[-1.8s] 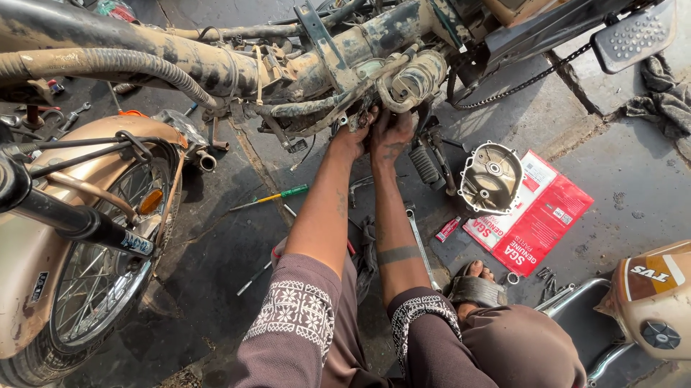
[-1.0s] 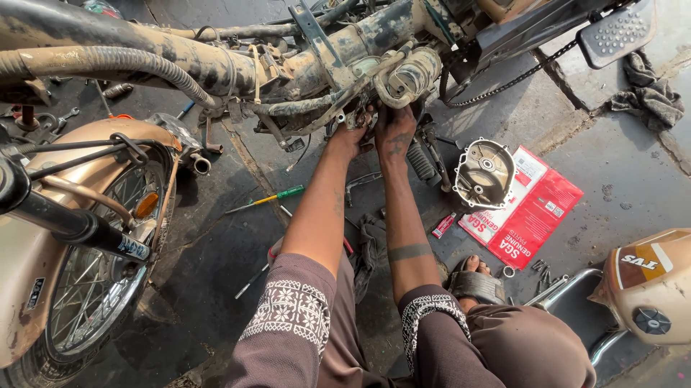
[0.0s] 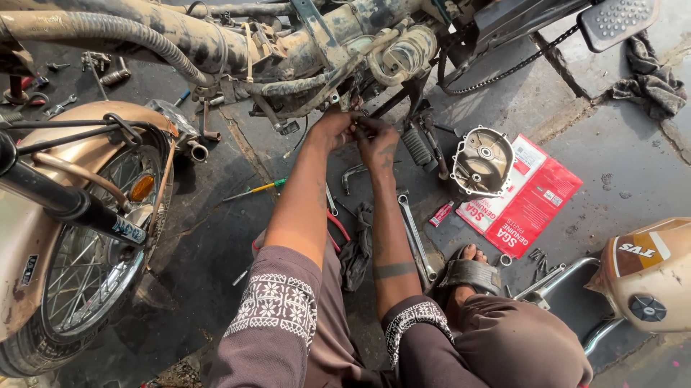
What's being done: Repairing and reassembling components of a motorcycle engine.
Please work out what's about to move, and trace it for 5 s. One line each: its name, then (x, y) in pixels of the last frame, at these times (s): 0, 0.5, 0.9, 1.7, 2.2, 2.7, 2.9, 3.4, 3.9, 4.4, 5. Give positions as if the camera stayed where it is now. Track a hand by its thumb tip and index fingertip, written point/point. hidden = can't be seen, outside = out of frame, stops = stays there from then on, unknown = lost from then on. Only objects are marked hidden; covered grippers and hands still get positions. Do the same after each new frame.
left hand: (359, 109)/(359, 111) (356, 95)/(351, 107) (352, 91)/(353, 98) (354, 96)/(352, 105) (353, 95)/(350, 107) (349, 95)/(348, 109) (349, 95)/(347, 108) (352, 94)/(353, 106) (354, 98)/(352, 107) (351, 119)/(353, 114) (364, 102)/(353, 106)
right hand: (353, 126)/(358, 114) (365, 109)/(371, 105) (364, 101)/(370, 98) (367, 102)/(369, 101) (370, 100)/(369, 101) (368, 99)/(371, 99) (368, 99)/(370, 104) (365, 100)/(364, 107) (371, 100)/(363, 112) (357, 127)/(357, 119) (365, 100)/(372, 97)

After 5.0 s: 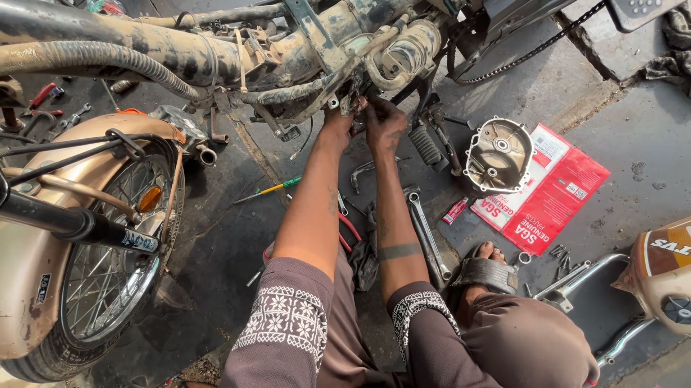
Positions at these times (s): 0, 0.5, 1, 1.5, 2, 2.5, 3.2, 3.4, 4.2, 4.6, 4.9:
left hand: (366, 98)/(355, 103) (367, 98)/(359, 104) (369, 98)/(354, 99) (370, 99)/(361, 101) (365, 101)/(359, 98) (361, 102)/(364, 102) (364, 98)/(365, 92) (355, 95)/(364, 94) (360, 98)/(361, 92) (355, 97)/(365, 97) (359, 100)/(365, 98)
right hand: (364, 98)/(373, 94) (365, 97)/(370, 100) (373, 102)/(373, 100) (374, 102)/(372, 103) (367, 100)/(368, 107) (362, 120)/(360, 112) (390, 89)/(392, 87) (391, 89)/(394, 88) (392, 89)/(391, 89) stops

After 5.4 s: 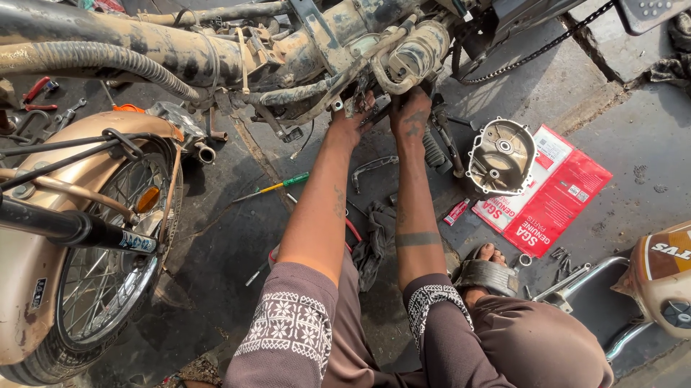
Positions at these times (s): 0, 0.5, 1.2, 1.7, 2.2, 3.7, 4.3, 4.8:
right hand: (395, 88)/(398, 88) (393, 89)/(394, 93) (393, 92)/(397, 95) (392, 92)/(395, 97) (389, 97)/(389, 100) (391, 94)/(395, 93) stops

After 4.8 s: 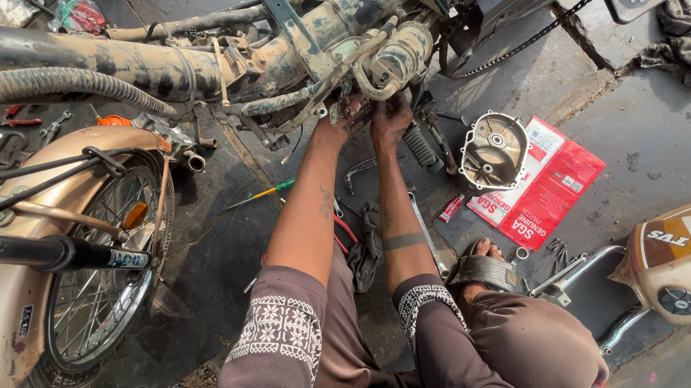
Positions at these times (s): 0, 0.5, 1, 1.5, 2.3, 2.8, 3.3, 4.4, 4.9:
dark grey cleaning rag: (366, 248) (366, 248) (366, 248) (366, 248) (366, 248) (386, 241) (411, 276) (412, 295) (422, 289)
T-handle socket wrench: (249, 286) (249, 286) (249, 286) (249, 286) (249, 286) (249, 286) hidden (288, 240) (298, 237)
left hand: (344, 98)/(356, 94) (334, 93)/(357, 93) (355, 96)/(357, 96) (341, 95)/(357, 95) (372, 106)/(368, 101) (373, 189)/(359, 154) (424, 246)/(425, 210) (289, 239)/(287, 232) (298, 240)/(292, 238)
right hand: (382, 93)/(383, 89) (383, 93)/(382, 89) (379, 94)/(382, 97) (381, 96)/(385, 92) (370, 171)/(373, 169) (382, 221)/(393, 213) unknown

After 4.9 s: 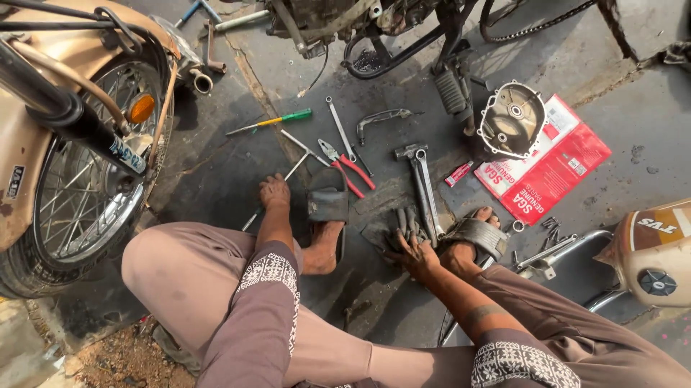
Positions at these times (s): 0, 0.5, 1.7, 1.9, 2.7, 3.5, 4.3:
dark grey cleaning rag: (402, 232) (408, 234) (464, 135) (610, 104) (392, 216) (506, 135) (406, 227)
T-handle socket wrench: (281, 185) (336, 185) (399, 250) (404, 190) (346, 179) (434, 99) (425, 150)
left hand: (283, 179)/(278, 178) (347, 160)/(340, 153) (392, 168)/(385, 125) (393, 142)/(380, 139) (359, 86)/(383, 119) (415, 125)/(396, 143) (436, 140)/(445, 130)
right hand: (412, 276)/(383, 249) (405, 238)/(405, 238) (475, 155)/(477, 138) (597, 131)/(602, 116) (398, 226)/(393, 205) (509, 155)/(508, 141) (467, 164)/(458, 170)

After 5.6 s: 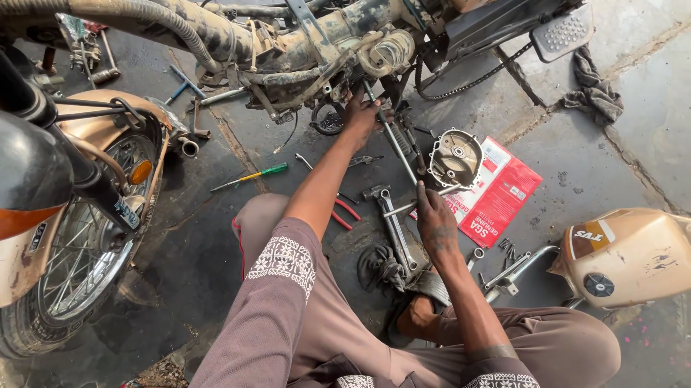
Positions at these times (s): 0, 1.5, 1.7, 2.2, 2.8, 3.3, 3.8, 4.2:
left hand: (379, 102)/(366, 85) (385, 110)/(364, 86) (398, 124)/(396, 123) (421, 155)/(419, 157) (423, 161)/(415, 146) (421, 157)/(412, 144) (421, 155)/(411, 143) (418, 150)/(409, 138)
right hand: (423, 206)/(421, 181) (428, 187)/(418, 187) (430, 184)/(419, 190) (437, 186)/(432, 191) (437, 180)/(423, 190) (434, 179)/(429, 190) (427, 182)/(429, 183) (427, 190)/(439, 187)

